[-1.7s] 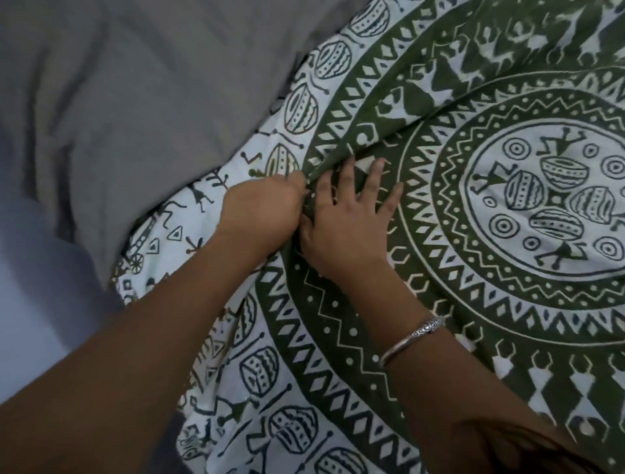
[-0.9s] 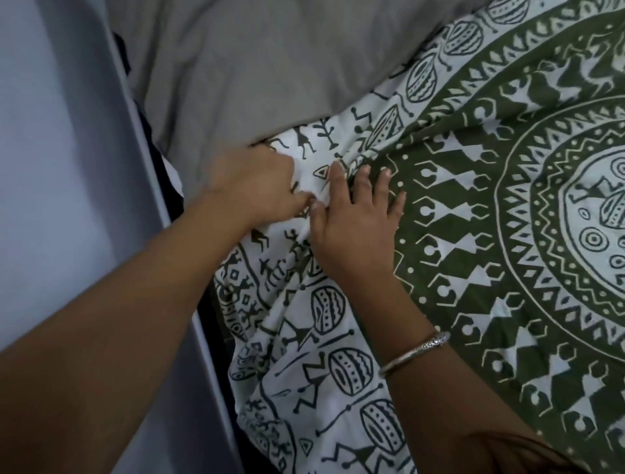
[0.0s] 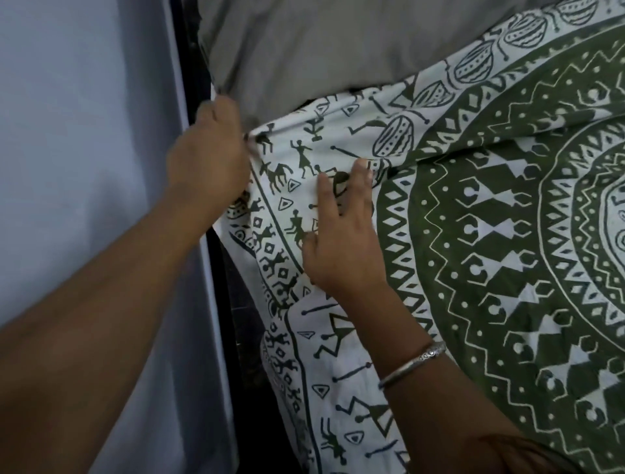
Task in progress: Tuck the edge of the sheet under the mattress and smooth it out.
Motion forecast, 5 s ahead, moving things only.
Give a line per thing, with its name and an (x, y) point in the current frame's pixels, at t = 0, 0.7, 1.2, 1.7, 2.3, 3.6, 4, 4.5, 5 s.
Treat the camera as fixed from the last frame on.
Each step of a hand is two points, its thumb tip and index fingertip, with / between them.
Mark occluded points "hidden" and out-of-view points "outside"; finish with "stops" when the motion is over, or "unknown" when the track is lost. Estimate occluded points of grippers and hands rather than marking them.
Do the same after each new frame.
green and white patterned bedsheet: (469, 249) (452, 248) (439, 240) (445, 228) (481, 188) outside outside outside outside
gray blanket: (332, 44) (332, 44) (332, 44) (332, 44) (332, 44) outside outside stops
left hand: (236, 130)/(225, 121) (283, 189)/(268, 199) (236, 151)/(223, 155) (271, 157)/(265, 141) (328, 134)/(333, 91) outside outside outside outside
right hand: (312, 227)/(325, 167) (319, 225)/(327, 205) (289, 215)/(313, 158) (303, 178)/(323, 128) (321, 163)/(342, 104) outside outside outside outside

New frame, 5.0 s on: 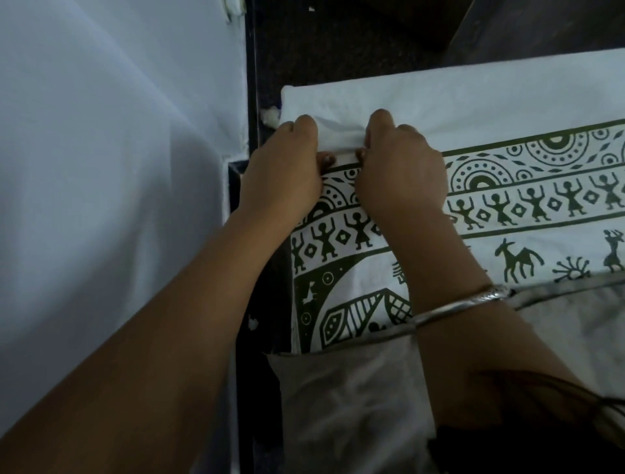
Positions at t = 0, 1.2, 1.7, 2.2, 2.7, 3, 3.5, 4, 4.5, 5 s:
green and white patterned bedsheet: (478, 186) (510, 163) outside outside (611, 136) (576, 140) outside stops
gray blanket: (391, 401) (391, 401) (391, 401) (391, 401) (391, 401) (391, 401) (391, 401) outside outside outside
left hand: (324, 144)/(312, 145) (352, 116)/(350, 113) (501, 171)/(527, 110) (600, 161)/(620, 113) (586, 161)/(599, 89) (562, 158)/(572, 74) (447, 265)/(432, 221) outside/(303, 406) outside outside
right hand: (371, 152)/(374, 128) (399, 144)/(396, 116) (511, 167)/(540, 116) (601, 154)/outside (579, 146)/(616, 86) (549, 147)/(610, 68) (469, 239)/(484, 205) outside outside outside

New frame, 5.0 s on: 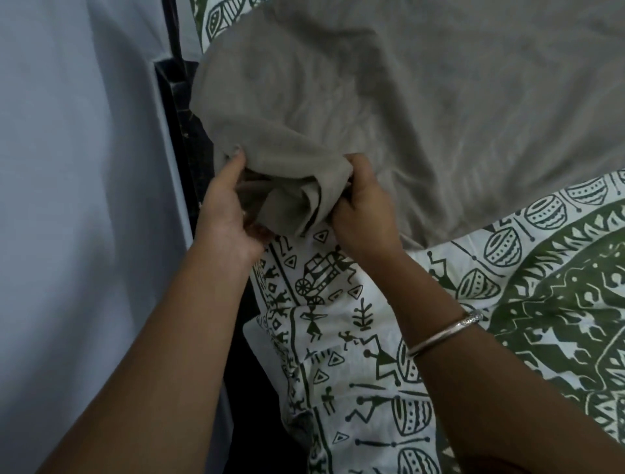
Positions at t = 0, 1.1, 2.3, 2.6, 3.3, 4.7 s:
green and white patterned bedsheet: (508, 313) (379, 260) (365, 286) (408, 313) (412, 309) (315, 221)
gray blanket: (430, 117) (545, 87) (511, 106) stops
left hand: (250, 149)/(269, 163) (408, 186)/(393, 155) (387, 200)/(384, 157) (465, 271)/(484, 233) (520, 275)/(534, 219) (372, 111)/(377, 68)
right hand: (329, 192)/(330, 167) (480, 196)/(527, 170) (422, 235)/(457, 192) (487, 271)/(529, 257) (539, 267)/(581, 257) (371, 136)/(414, 118)

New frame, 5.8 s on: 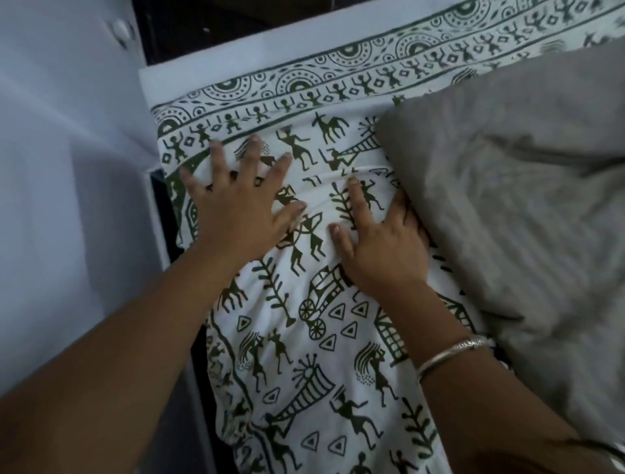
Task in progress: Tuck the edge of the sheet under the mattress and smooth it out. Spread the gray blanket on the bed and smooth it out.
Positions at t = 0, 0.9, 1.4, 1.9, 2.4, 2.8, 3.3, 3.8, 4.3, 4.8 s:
green and white patterned bedsheet: (312, 274) (293, 244) (371, 221) (419, 187) (426, 159) (384, 175) (387, 173) (523, 430) stops
gray blanket: (537, 215) (537, 215) (537, 215) (537, 215) (537, 215) (537, 215) (537, 215) (537, 215) (537, 215) (599, 168)
left hand: (305, 200)/(287, 147) (247, 74)/(247, 73) (369, 35)/(371, 24) (442, 16)/(434, 25) (423, 0)/(420, 7) (404, 22)/outside (372, 42)/(366, 13) (335, 106)/(330, 67) (577, 313)/(571, 251) outside
right hand: (335, 218)/(356, 172) (281, 95)/(288, 80) (403, 35)/(425, 27) (468, 25)/(459, 48) outside/(475, 3) (420, 14)/outside outside (337, 63)/(344, 40) (574, 282)/(584, 250) outside

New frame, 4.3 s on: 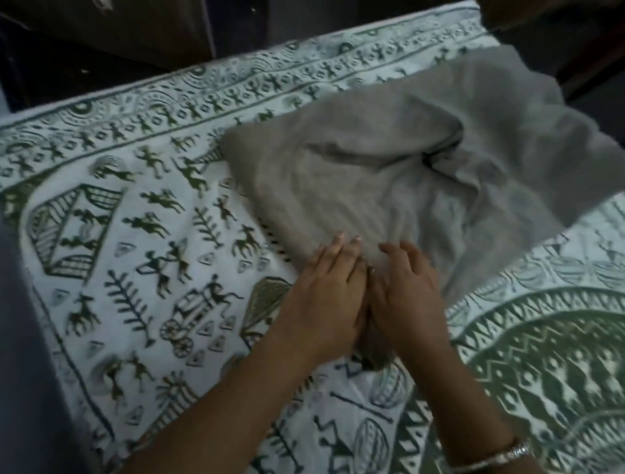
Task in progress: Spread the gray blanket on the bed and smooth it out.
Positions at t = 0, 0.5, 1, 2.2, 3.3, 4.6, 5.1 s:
gray blanket: (420, 166) (437, 192) (415, 187) (298, 297) (187, 315) (244, 289) (303, 235)
left hand: (368, 290)/(365, 246) (440, 305)/(452, 271) (427, 289)/(418, 284) (165, 406)/(128, 354) (104, 427)/(74, 411) (181, 362)/(173, 311) (245, 319)/(250, 273)
right hand: (371, 268)/(380, 243) (458, 291)/(470, 270) (432, 221)/(443, 229) outside/(114, 466) (82, 436)/(102, 398) (183, 367)/(185, 313) (240, 325)/(253, 278)

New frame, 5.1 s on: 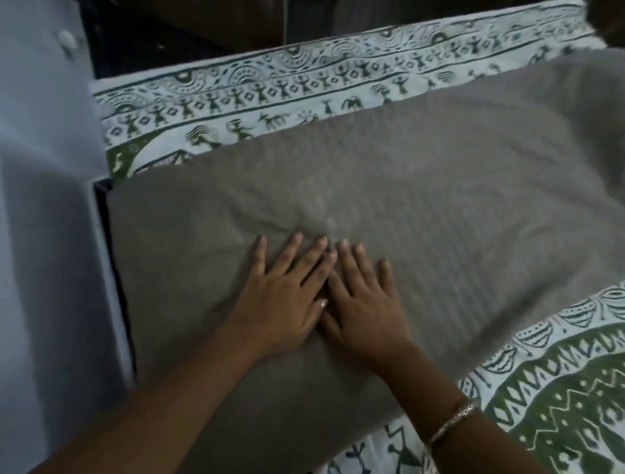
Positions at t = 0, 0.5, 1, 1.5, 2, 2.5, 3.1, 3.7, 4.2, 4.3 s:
gray blanket: (391, 225) (442, 198) (508, 184) (534, 185) (519, 185) (520, 189) (501, 203) (538, 180) (509, 215) (511, 215)
left hand: (321, 302)/(326, 256) (407, 218)/(427, 174) (434, 205)/(465, 184) (473, 202)/(497, 187) (570, 161)/(607, 149) (608, 118)/outside (575, 142)/(606, 122) outside/(609, 145) (619, 157)/(613, 147) (621, 159)/outside
right hand: (315, 307)/(326, 262) (429, 218)/(471, 194) (436, 208)/(478, 188) (445, 211)/(479, 194) (556, 169)/(599, 161) outside (619, 198)/outside outside outside/(621, 191) outside/(621, 191)

